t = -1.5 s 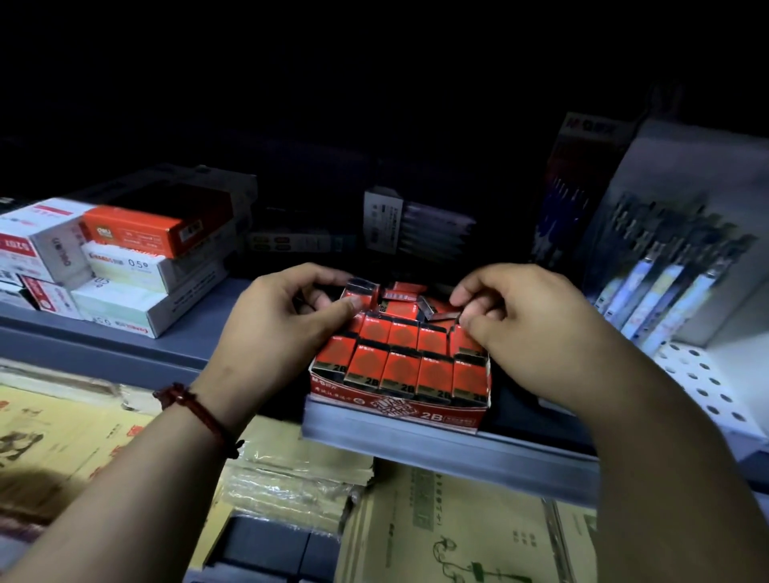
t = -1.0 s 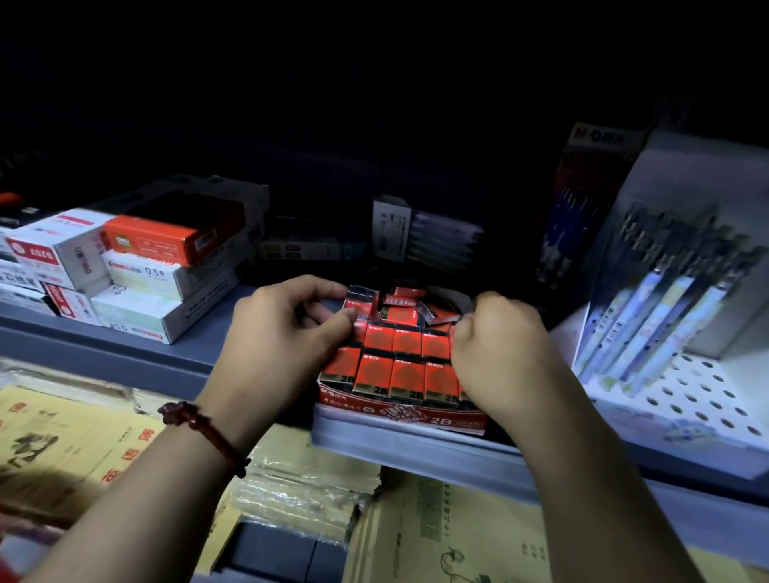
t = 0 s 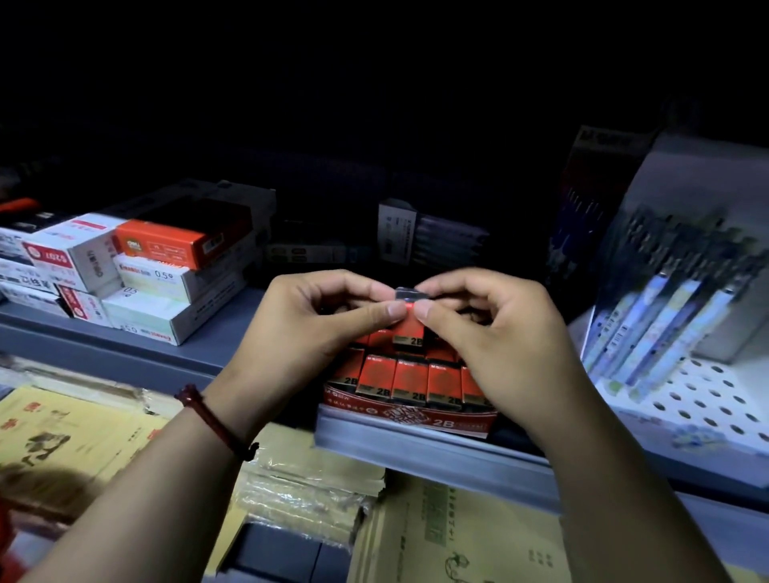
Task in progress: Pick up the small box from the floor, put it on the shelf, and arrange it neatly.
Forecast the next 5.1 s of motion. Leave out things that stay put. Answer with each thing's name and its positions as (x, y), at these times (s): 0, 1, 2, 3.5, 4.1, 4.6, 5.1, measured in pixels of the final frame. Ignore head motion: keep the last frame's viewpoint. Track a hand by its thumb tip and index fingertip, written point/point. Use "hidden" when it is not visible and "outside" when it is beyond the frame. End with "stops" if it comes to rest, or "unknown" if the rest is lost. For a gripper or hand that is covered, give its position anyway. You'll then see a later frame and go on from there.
red cardboard display box of erasers: (411, 382) (406, 378) (395, 412) stops
small stack of red erasers: hidden (366, 309) (346, 323) (313, 327) (281, 309) (287, 308) (288, 309)
left hand: (395, 312)/(393, 302) (373, 325)/(373, 306) (365, 340)/(357, 291) (297, 320)/(327, 285) (256, 294)/(305, 274) (262, 289)/(308, 273) (268, 291)/(306, 275)
right hand: (421, 301)/(417, 291) (449, 325)/(444, 308) (405, 340)/(401, 312) (362, 341)/(388, 318) (356, 347)/(381, 321) (363, 339)/(391, 305) (363, 345)/(367, 317)

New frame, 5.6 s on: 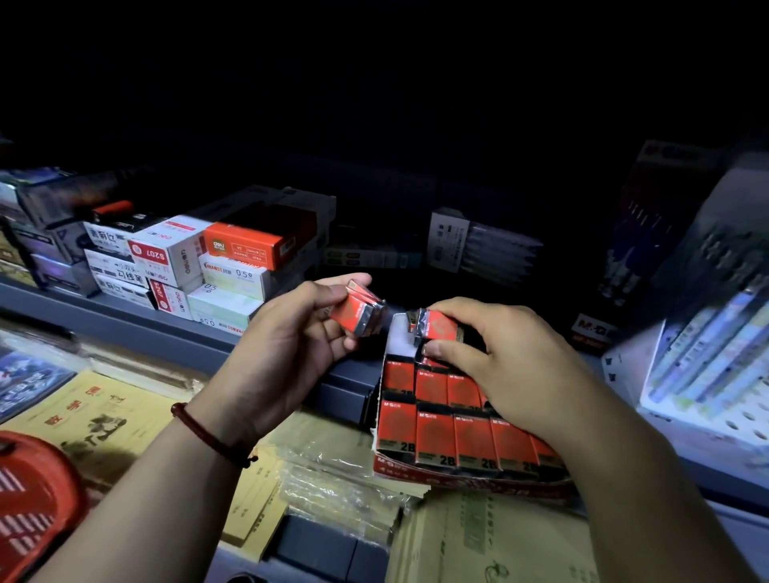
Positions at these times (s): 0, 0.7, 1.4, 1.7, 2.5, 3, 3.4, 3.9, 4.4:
small stack of red erasers: (358, 310) (411, 337) (438, 370) (439, 379) (432, 380) stops
bunch of red erasers: (437, 327) (491, 303) (518, 358) (504, 361) (500, 368) (494, 371) stops
red 2B eraser: hidden hidden hidden hidden (438, 355) (445, 347) (418, 329) (423, 347) (411, 332)
left hand: (342, 292)/(373, 280) (389, 328)/(406, 295) (436, 339)/(421, 345) (435, 349)/(435, 339) (428, 344)/(434, 329) (443, 354)/(434, 343) (412, 304)/(421, 306) (436, 329)/(447, 306) (415, 325)/(423, 312)
right hand: (427, 338)/(423, 315) (483, 297)/(474, 298) (508, 391)/(503, 334) (491, 403)/(499, 339) (504, 341)/(495, 337) (506, 285)/(483, 322) (505, 287)/(483, 327) (497, 297)/(477, 332) (494, 305)/(478, 337)

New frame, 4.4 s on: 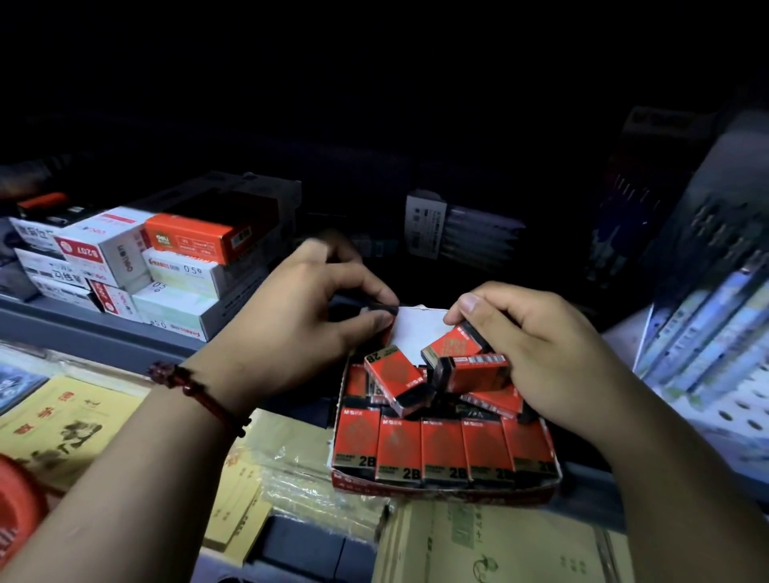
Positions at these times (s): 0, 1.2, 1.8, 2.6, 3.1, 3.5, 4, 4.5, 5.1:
bunch of red erasers: (471, 368) (471, 368) (471, 368) (471, 368) (471, 368) (471, 368) (464, 363) (476, 387) (476, 387)
red 2B eraser: (380, 327) (374, 345) (374, 345) (374, 345) (374, 345) (374, 345) (374, 345) hidden hidden
red 2B eraser: hidden (380, 300) (404, 308) (418, 347) (401, 349) (403, 346) (403, 346) hidden hidden
red 2B eraser: hidden hidden hidden hidden hidden (447, 346) (447, 342) (410, 317) (383, 321)
left hand: (385, 319)/(393, 305) (376, 321)/(363, 295) (399, 347)/(378, 308) (373, 326)/(366, 314) (373, 322)/(366, 318) (367, 322)/(366, 319) (370, 314)/(373, 310) (372, 307)/(385, 299) (382, 308)/(387, 298)
right hand: (468, 294)/(451, 329) (478, 268)/(453, 291) (420, 285)/(422, 275) (408, 276)/(440, 336) (404, 272)/(397, 322) (454, 283)/(434, 303) (456, 344)/(460, 344) (420, 301)/(416, 291) (419, 297)/(401, 297)

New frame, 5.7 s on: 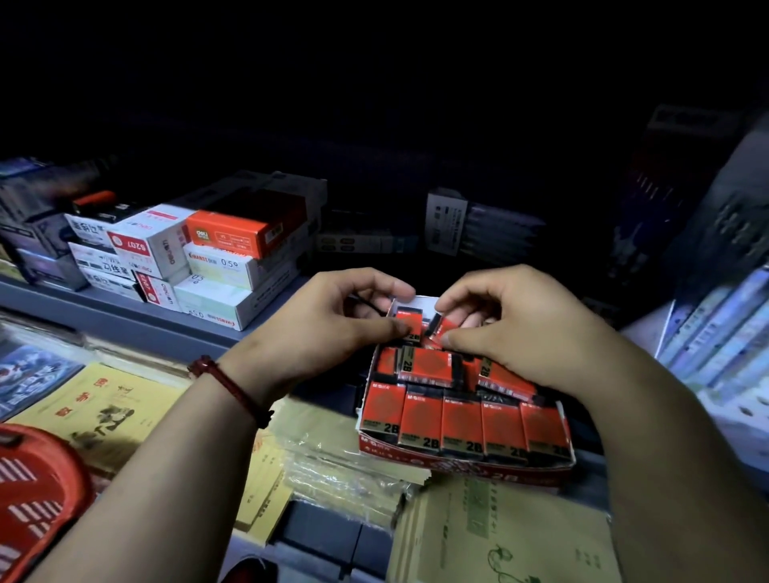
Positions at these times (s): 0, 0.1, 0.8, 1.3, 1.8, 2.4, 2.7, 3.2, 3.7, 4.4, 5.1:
small stack of red erasers: (429, 365) (429, 365) (429, 365) (431, 365) (421, 329) (420, 298) (456, 312) (460, 335) (458, 340) hidden hidden
red 2B eraser: (440, 332) (441, 331) (438, 316) (434, 329) hidden hidden hidden hidden hidden hidden hidden
red 2B eraser: hidden hidden hidden hidden (421, 365) (421, 365) (425, 365) (428, 366) (420, 314) (469, 311) (462, 331)
left hand: (401, 330)/(411, 301) (397, 328)/(411, 301) (402, 320)/(412, 316) (419, 392)/(429, 353) (427, 345)/(408, 330) (430, 325)/(411, 293) (429, 372)/(430, 336) (422, 376)/(427, 350) (410, 314)/(413, 301) (434, 316)/(423, 313) (433, 315)/(424, 313)
right hand: (437, 341)/(433, 314) (433, 342)/(431, 313) (439, 300)/(459, 293) (443, 315)/(432, 333) (447, 320)/(438, 317) (435, 290)/(430, 278) (468, 288)/(466, 287) (461, 310)/(460, 316) (464, 269)/(445, 291) (479, 287)/(479, 286) (509, 318)/(491, 322)

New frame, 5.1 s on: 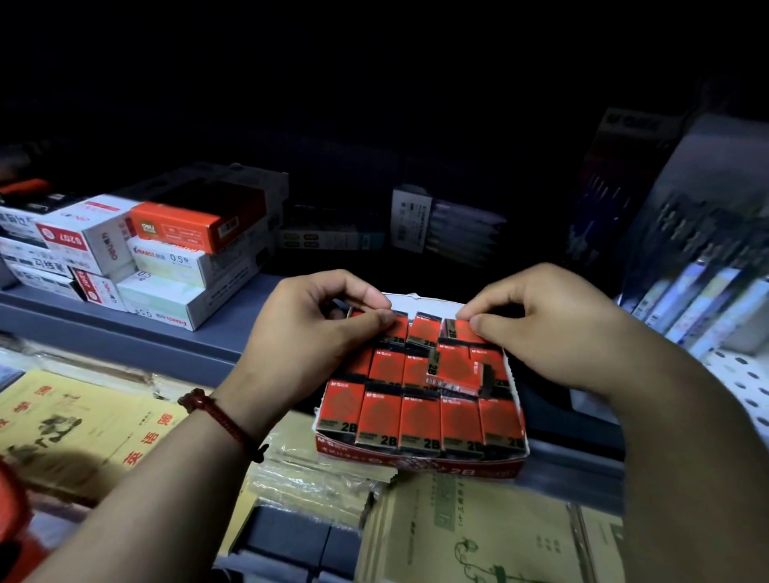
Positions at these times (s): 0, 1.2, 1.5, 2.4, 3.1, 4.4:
red 2B eraser: (466, 331) (458, 324) (462, 326) (426, 276) (432, 278) (446, 335)
red 2B eraser: hidden hidden hidden (412, 300) (392, 297) (393, 298)
left hand: (395, 311)/(386, 309) (388, 307)/(382, 310) (386, 306)/(382, 310) (406, 317)/(395, 287) (401, 308)/(399, 292) (392, 295)/(395, 259)
right hand: (470, 313)/(453, 317) (463, 304)/(443, 321) (453, 314)/(443, 321) (426, 276)/(426, 282) (449, 273)/(442, 278) (458, 299)/(451, 320)

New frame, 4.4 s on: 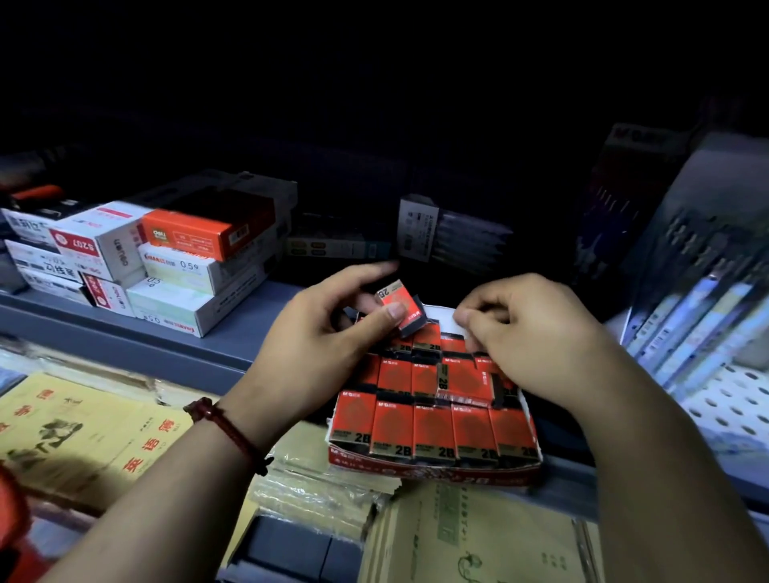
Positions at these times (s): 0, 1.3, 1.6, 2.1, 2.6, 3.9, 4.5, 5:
red cardboard display box of erasers: (434, 403) (431, 400) (430, 400) (430, 397) (358, 368) (415, 398) stops
red 2B eraser: (401, 308) (410, 319) (409, 317) (397, 318) (334, 295) (387, 319) stops
red 2B eraser: hidden (484, 291) hidden hidden hidden (447, 339) (443, 332) (465, 321)
left hand: (401, 305)/(404, 268) (394, 338)/(404, 307) (394, 335)/(402, 305) (381, 326)/(390, 304) (322, 304)/(334, 286) (370, 327)/(382, 304) (377, 323)/(384, 303) (370, 320)/(380, 299)
right hand: (466, 309)/(459, 331) (498, 277)/(498, 284) (464, 309)/(466, 311) (471, 303)/(454, 307) (445, 316)/(421, 283) (477, 286)/(457, 288) (431, 338)/(429, 351) (482, 295)/(468, 291)

